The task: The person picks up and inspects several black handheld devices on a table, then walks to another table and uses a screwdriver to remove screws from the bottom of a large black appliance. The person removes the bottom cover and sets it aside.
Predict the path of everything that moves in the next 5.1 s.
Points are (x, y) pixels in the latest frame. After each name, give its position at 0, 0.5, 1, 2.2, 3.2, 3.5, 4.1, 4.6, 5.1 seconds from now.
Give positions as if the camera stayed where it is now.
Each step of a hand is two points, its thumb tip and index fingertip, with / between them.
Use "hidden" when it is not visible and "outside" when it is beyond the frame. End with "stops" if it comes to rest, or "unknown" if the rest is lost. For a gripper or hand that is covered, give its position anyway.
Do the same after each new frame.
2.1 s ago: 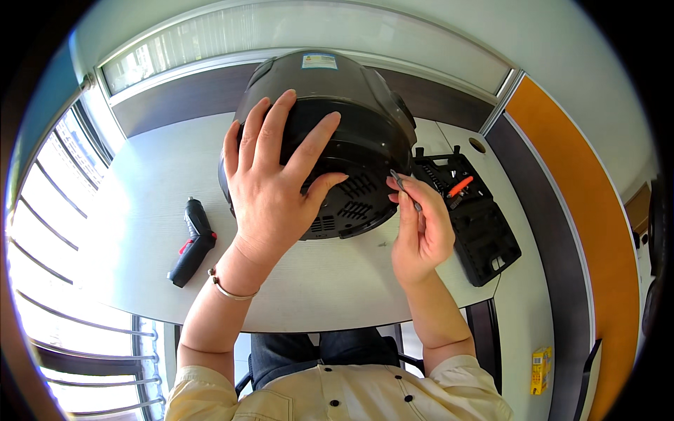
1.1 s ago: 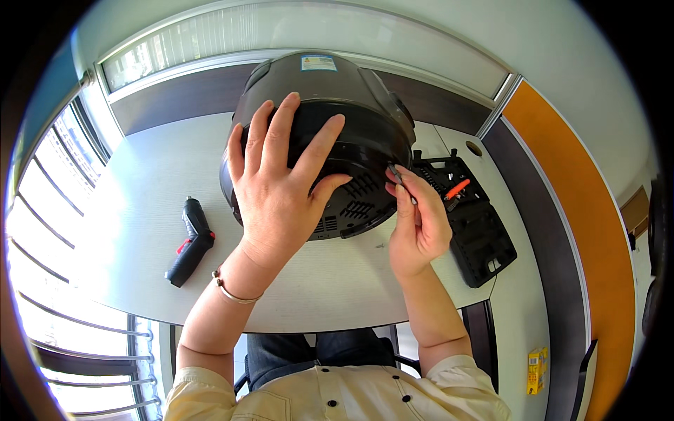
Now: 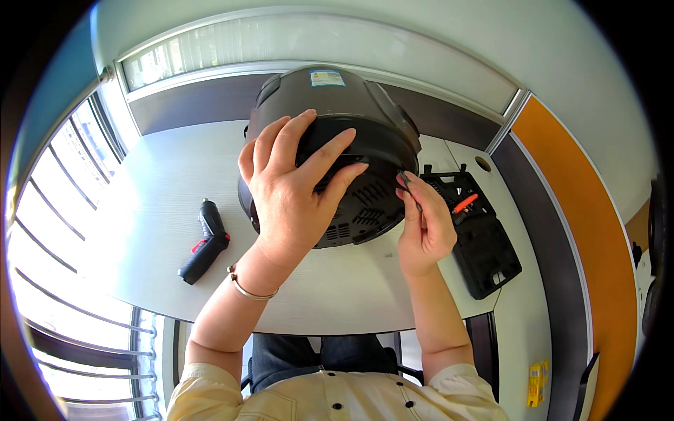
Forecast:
large black rice cooker: (330, 158) (329, 159) (322, 158) (320, 157) (318, 157) (315, 163) (327, 170) (325, 167) (315, 153)
metal screwdriver bit: (409, 189) (415, 189) (373, 181) (376, 177) (381, 176) (393, 168) (416, 195) (411, 179) (409, 164)
left hand: (353, 166)/(345, 137) (338, 162)/(347, 135) (329, 162)/(342, 136) (341, 164)/(345, 135) (347, 163)/(348, 135) (344, 161)/(344, 130) (279, 192)/(249, 142) (258, 152)/(240, 132) (254, 117)/(240, 112)
right hand: (403, 192)/(410, 184) (408, 193)/(413, 182) (366, 187)/(372, 176) (372, 180)/(375, 169) (378, 173)/(382, 168) (400, 168)/(395, 160) (425, 193)/(418, 189) (423, 176)/(414, 175) (419, 156)/(414, 154)

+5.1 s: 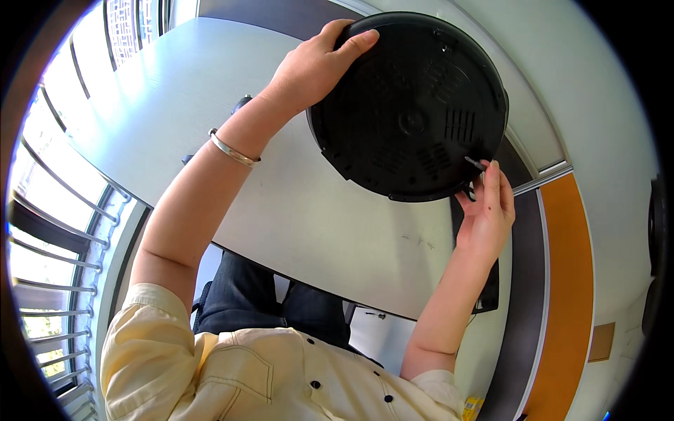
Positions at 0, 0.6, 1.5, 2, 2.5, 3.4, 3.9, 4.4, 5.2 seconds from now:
large black rice cooker: (409, 106) (401, 94) (396, 92) (392, 89) (391, 88) (387, 86) (389, 89) (397, 95) (405, 104)
metal screwdriver bit: (480, 166) (481, 148) (485, 138) (487, 126) (490, 124) (484, 120) (478, 121) (477, 124) (480, 135)
left hand: (377, 40)/(347, 30) (359, 25)/(335, 24) (334, 17)/(319, 27) (332, 16)/(317, 28) (340, 18)/(319, 30) (322, 15)/(312, 34) (315, 27)/(302, 43) (308, 31)/(302, 48) (297, 40)/(301, 52)
right hand: (494, 164)/(486, 161) (497, 145)/(486, 145) (500, 133)/(491, 135) (501, 119)/(495, 122) (505, 117)/(497, 120) (494, 113)/(490, 115) (491, 114)/(488, 118) (487, 121)/(487, 115) (493, 127)/(480, 136)

